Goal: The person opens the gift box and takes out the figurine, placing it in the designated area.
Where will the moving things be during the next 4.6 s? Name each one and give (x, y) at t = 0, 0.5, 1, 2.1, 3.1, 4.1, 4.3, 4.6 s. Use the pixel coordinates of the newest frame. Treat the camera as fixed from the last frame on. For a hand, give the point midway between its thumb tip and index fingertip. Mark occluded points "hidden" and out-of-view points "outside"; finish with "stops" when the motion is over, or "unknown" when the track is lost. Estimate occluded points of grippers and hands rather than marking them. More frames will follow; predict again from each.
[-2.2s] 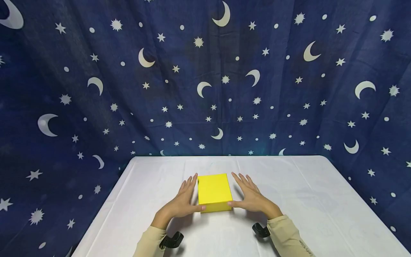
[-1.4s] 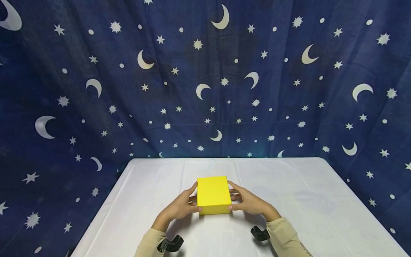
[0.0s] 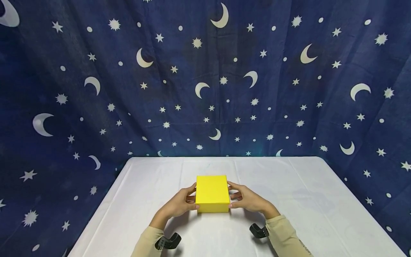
yellow gift box lid: (213, 190) (212, 190) (213, 189) (213, 184) (215, 180) (214, 176) stops
left hand: (200, 195) (200, 195) (200, 194) (201, 189) (200, 181) stops
right hand: (228, 194) (229, 193) (229, 191) (230, 187) (232, 180) stops

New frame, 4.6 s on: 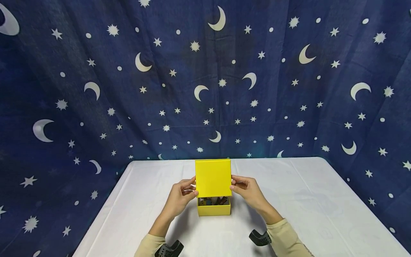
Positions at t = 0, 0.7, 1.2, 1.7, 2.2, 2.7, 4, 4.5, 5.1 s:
yellow gift box lid: (213, 178) (215, 177) (217, 178) (216, 180) (215, 179) (213, 179) (197, 182) (187, 186) (178, 192)
left hand: (198, 185) (199, 182) (200, 183) (197, 180) (196, 178) (196, 179) (182, 185) (171, 189) (160, 194)
right hand: (232, 182) (234, 180) (234, 179) (234, 178) (233, 176) (231, 177) (215, 184) (205, 189) (195, 195)

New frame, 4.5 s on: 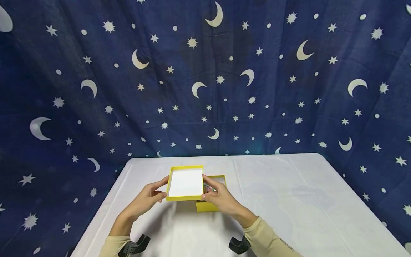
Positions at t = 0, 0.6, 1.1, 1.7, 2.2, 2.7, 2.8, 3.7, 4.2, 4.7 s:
yellow gift box lid: (186, 183) (176, 189) (166, 194) (160, 202) (160, 207) (161, 210) (161, 210) stops
left hand: (169, 186) (159, 192) (149, 197) (143, 204) (143, 209) (144, 212) (144, 212) (146, 215) (141, 207) (145, 198)
right hand: (203, 186) (193, 192) (183, 196) (177, 204) (176, 209) (176, 214) (176, 214) (175, 215) (175, 211) (177, 206)

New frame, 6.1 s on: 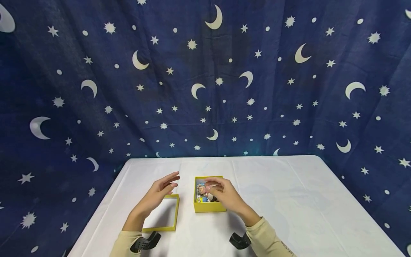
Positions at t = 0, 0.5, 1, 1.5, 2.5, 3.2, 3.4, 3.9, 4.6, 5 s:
left hand: (179, 179) (189, 177) (192, 181) (194, 186) (199, 193) stops
right hand: (207, 185) (215, 178) (220, 177) (220, 183) (217, 196) (219, 199) stops

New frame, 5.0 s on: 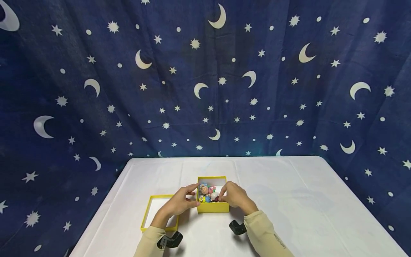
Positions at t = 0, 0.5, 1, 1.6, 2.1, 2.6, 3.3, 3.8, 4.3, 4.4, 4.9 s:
dark-haired figurine in red and black: (218, 199) (218, 197) (218, 190) (219, 182) (221, 176) (225, 173) (226, 172) (228, 171) (230, 168) (231, 168) (236, 167)
right hand: (221, 201) (222, 197) (222, 190) (223, 180) (226, 174) (227, 173) (227, 170) (230, 167) (233, 167) (233, 167) (238, 166)

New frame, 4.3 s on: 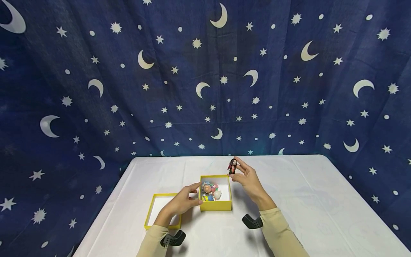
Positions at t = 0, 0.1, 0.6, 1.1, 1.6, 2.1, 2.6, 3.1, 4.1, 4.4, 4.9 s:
dark-haired figurine in red and black: (232, 167) (233, 166) (238, 166) (241, 169) (245, 171) (246, 174) (247, 177) (247, 179) (246, 181) stops
right hand: (235, 166) (235, 166) (240, 164) (242, 168) (246, 172) (248, 174) (248, 176) (249, 180) (249, 182) (250, 179) (250, 174)

